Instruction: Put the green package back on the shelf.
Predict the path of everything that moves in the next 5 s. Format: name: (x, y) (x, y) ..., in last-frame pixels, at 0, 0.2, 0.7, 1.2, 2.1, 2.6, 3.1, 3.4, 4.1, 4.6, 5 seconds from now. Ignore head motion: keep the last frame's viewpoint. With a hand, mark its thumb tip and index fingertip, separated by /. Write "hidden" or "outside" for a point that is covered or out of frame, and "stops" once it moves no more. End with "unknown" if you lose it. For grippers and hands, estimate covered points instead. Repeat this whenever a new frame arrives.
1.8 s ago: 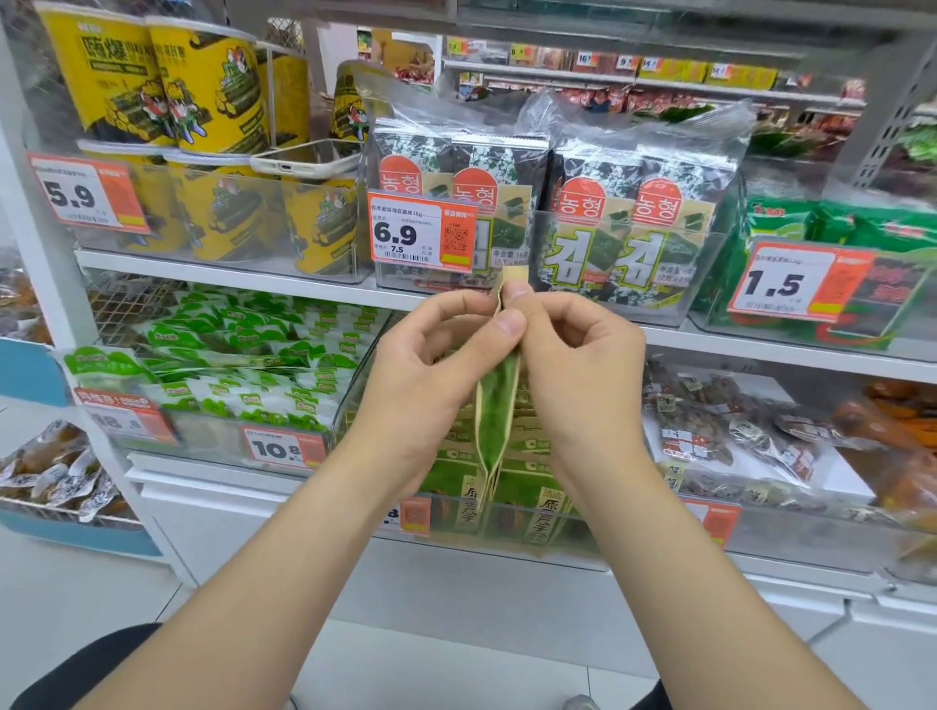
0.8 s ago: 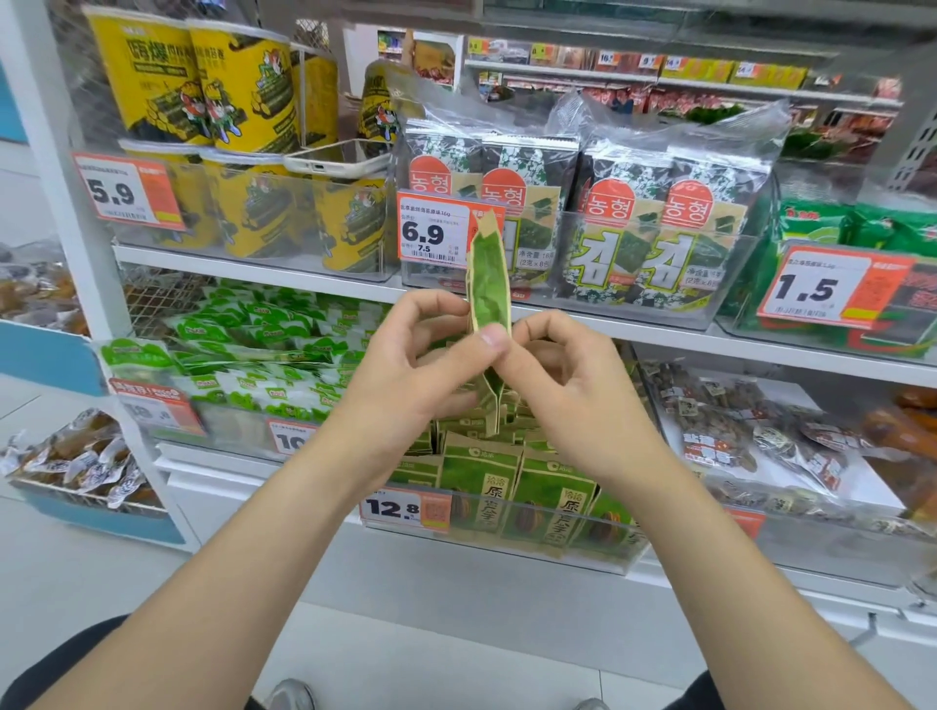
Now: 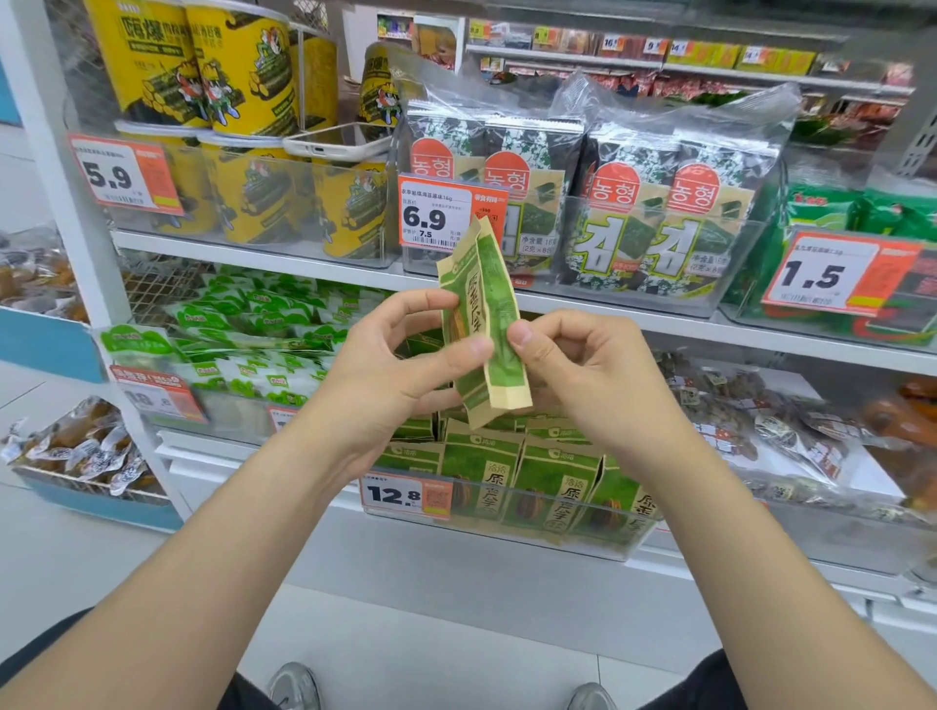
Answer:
green sunflower seed packet: (485, 322) (474, 343) (456, 366) (503, 389) (461, 343) (499, 292) (505, 308) (501, 306) (511, 380) (503, 380) (513, 345)
left hand: (481, 343)/(461, 311) (452, 331)/(433, 305) (414, 314)/(440, 318) (469, 328)/(490, 328) (436, 305)/(441, 309) (503, 366)/(491, 300) (480, 353)/(486, 307) (478, 373)/(498, 310) (473, 407)/(513, 397) (455, 380)/(469, 381) (418, 327)/(434, 344)
right hand: (516, 336)/(512, 361) (486, 374)/(493, 394) (479, 385)/(471, 376) (528, 318)/(539, 307) (465, 385)/(495, 363) (506, 309)/(496, 349) (543, 305)/(500, 335) (521, 317)/(517, 328) (555, 308)/(555, 333) (528, 334)/(528, 342) (544, 312)/(539, 321)

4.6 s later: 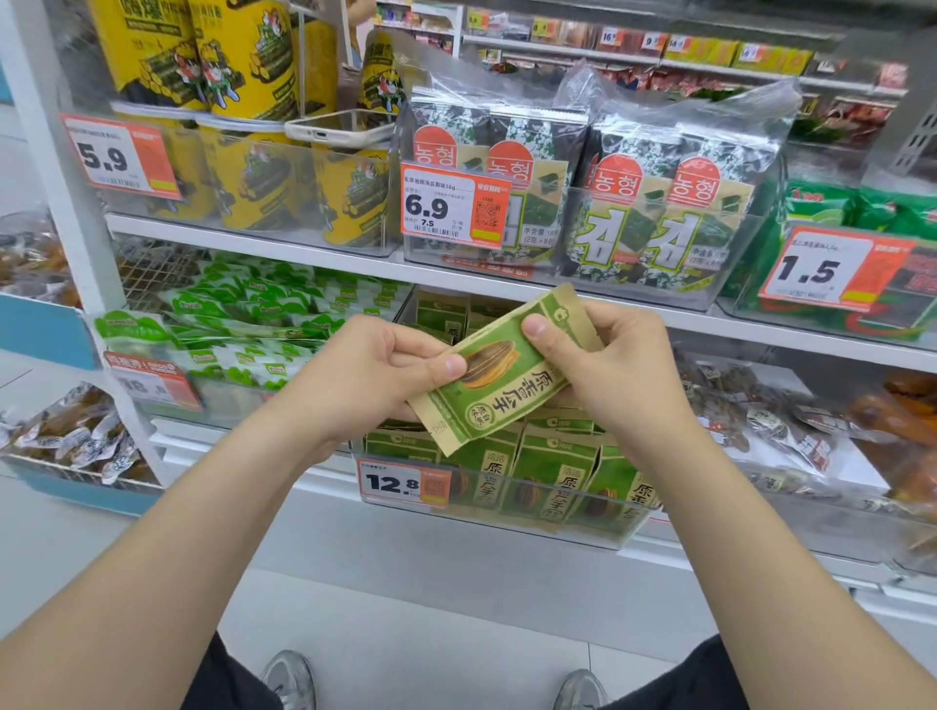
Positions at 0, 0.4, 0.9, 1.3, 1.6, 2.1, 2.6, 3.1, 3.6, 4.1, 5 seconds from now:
green sunflower seed packet: (505, 369) (515, 334) (481, 321) (490, 331) (428, 313) hidden hidden hidden hidden hidden hidden
left hand: (457, 368)/(471, 370) (421, 315)/(436, 333) (419, 335)/(436, 288) (402, 344)/(438, 329) (408, 346)/(431, 324) (420, 349)/(422, 322) (403, 371)/(399, 341) (395, 367)/(398, 347) (394, 349)/(392, 365) (411, 355)/(409, 340) (414, 333)/(421, 337)
right hand: (530, 323)/(530, 331) (546, 302)/(541, 311) (506, 332)/(491, 310) (520, 343)/(498, 311) (462, 330)/(453, 319) (446, 331)/(434, 306) (428, 360)/(426, 292) (418, 339)/(424, 295) (424, 339)/(420, 306) (444, 354)/(460, 369) (457, 348)/(467, 367)

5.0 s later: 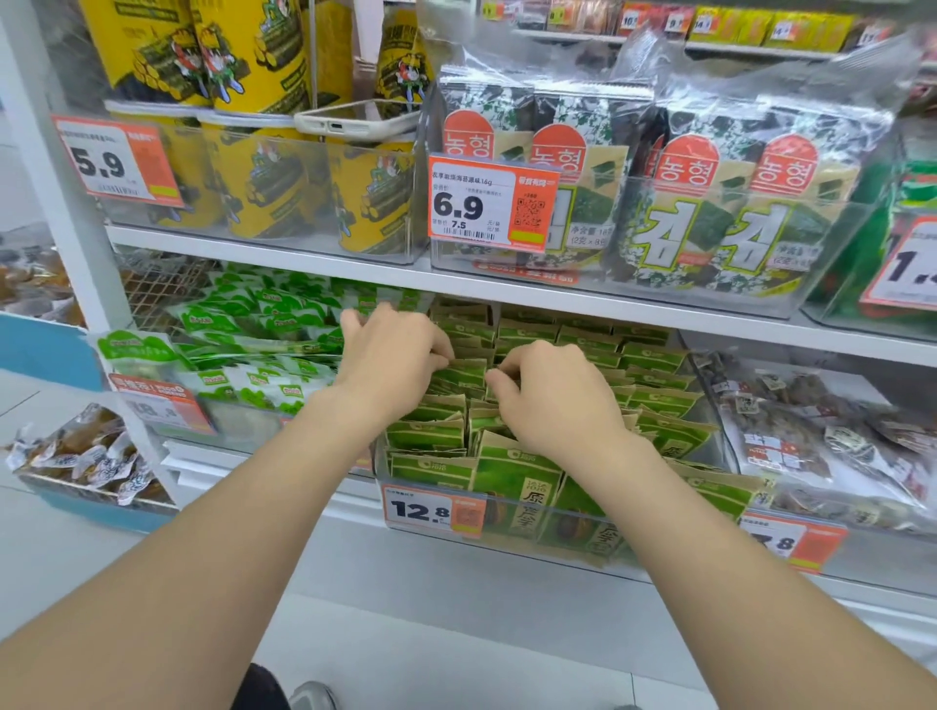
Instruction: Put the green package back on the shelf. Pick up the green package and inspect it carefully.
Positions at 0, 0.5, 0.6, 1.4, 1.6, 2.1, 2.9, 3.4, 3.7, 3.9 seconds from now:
green sunflower seed packet: (517, 486) (517, 486) (517, 486) (517, 486) (517, 486) (517, 486) (531, 462) (564, 373) (580, 409) (572, 416)
left hand: (440, 347)/(448, 351) (431, 390)/(451, 364) (455, 431)/(450, 396) (450, 448)/(443, 414) (473, 407)/(480, 400) (527, 425)/(523, 392) (535, 424)/(531, 423) (546, 319)/(529, 287) (579, 348)/(584, 354) (605, 349)/(591, 351)
right hand: (491, 365)/(502, 385) (530, 380)/(504, 373) (525, 398)/(515, 402) (513, 419)/(520, 445) (571, 386)/(546, 375) (563, 399)/(559, 409) (594, 468)/(605, 452) (590, 345)/(597, 347) (612, 331)/(600, 368) (598, 346)/(588, 361)

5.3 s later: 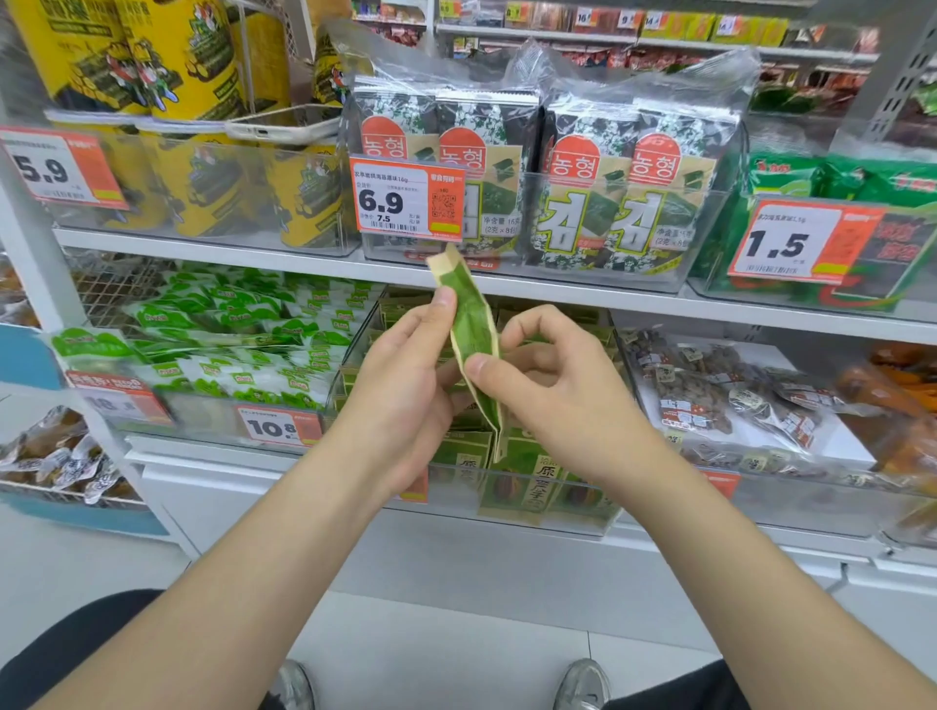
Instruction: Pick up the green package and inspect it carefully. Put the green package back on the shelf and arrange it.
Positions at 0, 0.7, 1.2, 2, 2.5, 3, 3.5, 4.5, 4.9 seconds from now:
green sunflower seed packet: (471, 344) (470, 335) (447, 325) (464, 323) (445, 332) (488, 354) (523, 406) (472, 348) (481, 335)
left hand: (451, 296)/(475, 319) (490, 357)/(451, 328) (476, 357)/(439, 312) (478, 362)/(442, 307) (442, 327)/(451, 329) (437, 311)/(477, 331) (480, 345)/(497, 367) (433, 319)/(442, 326) (498, 374)/(472, 341)
right hand: (469, 362)/(505, 357) (493, 335)/(505, 394) (479, 380)/(470, 387) (499, 365)/(501, 385) (481, 399)/(501, 418) (526, 338)/(508, 343) (505, 341)/(494, 363) (472, 363)/(512, 384) (491, 329)/(509, 396)

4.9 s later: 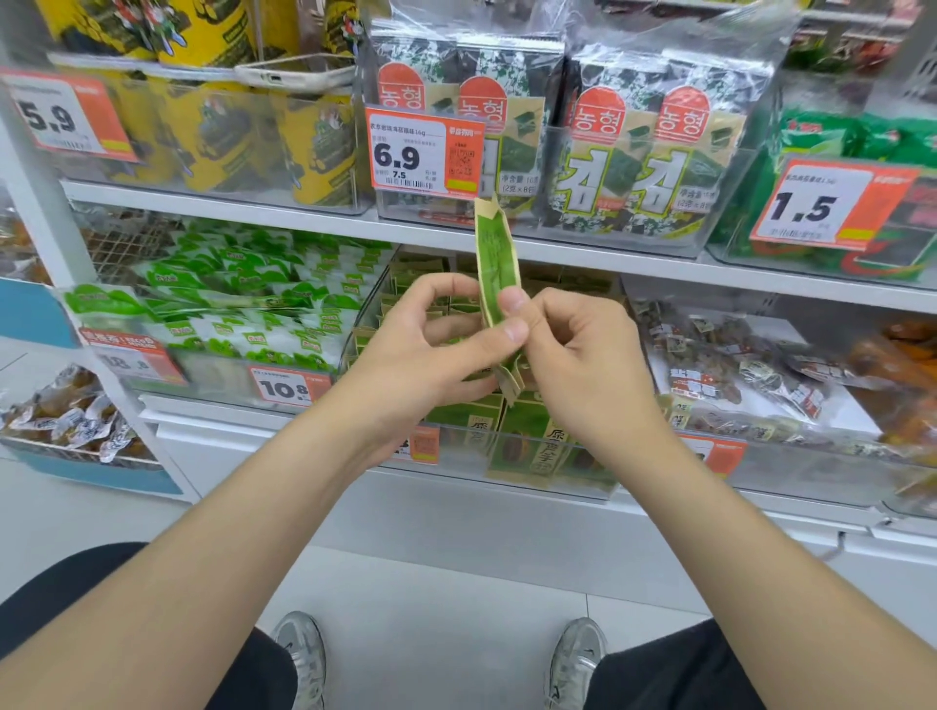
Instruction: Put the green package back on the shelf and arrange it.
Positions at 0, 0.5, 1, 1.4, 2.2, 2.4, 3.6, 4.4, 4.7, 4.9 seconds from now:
green sunflower seed packet: (499, 293) (497, 289) (502, 285) (509, 300) (534, 331) (504, 357) (472, 418) stops
green sunflower seed packet: hidden hidden hidden hidden hidden hidden (484, 333) (548, 339) (523, 346) (515, 361)
left hand: (516, 332)/(488, 301) (494, 341)/(490, 278) (489, 325)/(494, 273) (509, 384)/(525, 320) (442, 402)/(442, 367) (448, 378)/(458, 364) (461, 294)/(456, 294) (524, 328)/(533, 291) (519, 293)/(516, 291) (488, 284)/(490, 311)
right hand: (510, 287)/(526, 356) (512, 305)/(510, 342) (509, 351)/(512, 337) (492, 345)/(534, 330) (551, 309)/(556, 293) (512, 333)/(508, 317) (480, 338)/(498, 304) (537, 261)/(538, 269) (536, 269)/(518, 276) (523, 282)/(515, 303)

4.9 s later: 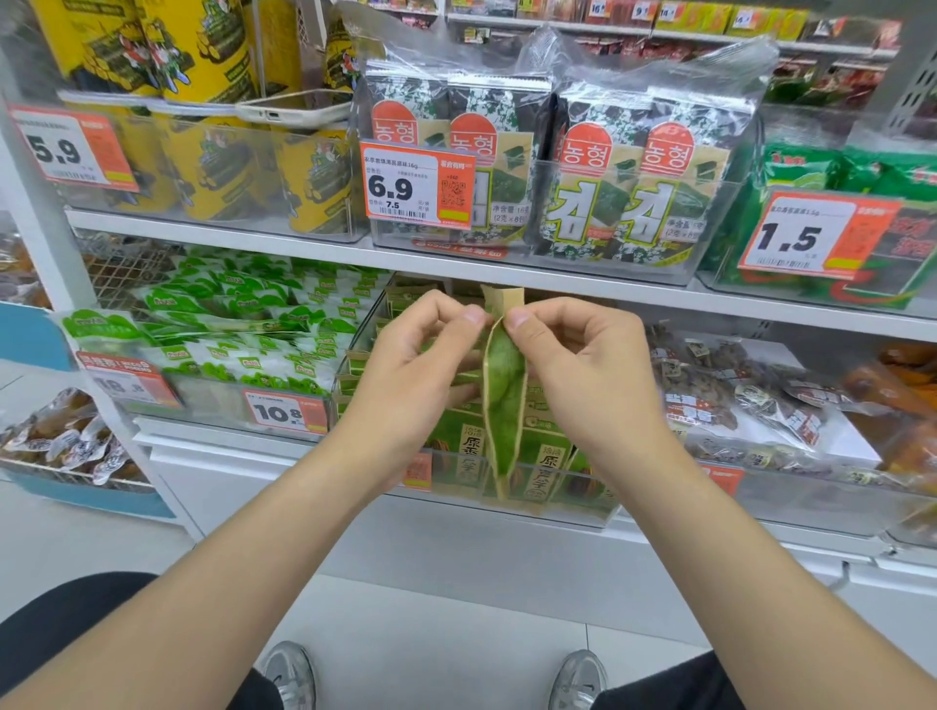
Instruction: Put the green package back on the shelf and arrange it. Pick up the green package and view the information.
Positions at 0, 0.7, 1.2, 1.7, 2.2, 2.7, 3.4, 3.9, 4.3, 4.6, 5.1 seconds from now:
green sunflower seed packet: (504, 389) (473, 367) (479, 324) (481, 341) (484, 389) (525, 403) (500, 388) (477, 307) (482, 320) (493, 316) (503, 320)
left hand: (477, 313)/(479, 339) (441, 294)/(453, 320) (503, 363)/(464, 315) (516, 417)/(468, 316) (454, 329)/(469, 332) (469, 323)/(498, 338) (462, 315)/(473, 334) (484, 323)/(465, 318) (499, 373)/(473, 324) (487, 360)/(485, 316) (461, 335)/(491, 315)
right hand: (512, 311)/(504, 332) (466, 366)/(484, 355) (485, 334)/(493, 377) (502, 335)/(506, 343) (524, 325)/(506, 344) (539, 321)/(534, 316) (483, 316)/(488, 342) (488, 324)/(497, 357) (499, 322)/(501, 374) (508, 321)/(519, 314) (540, 306)/(530, 298)

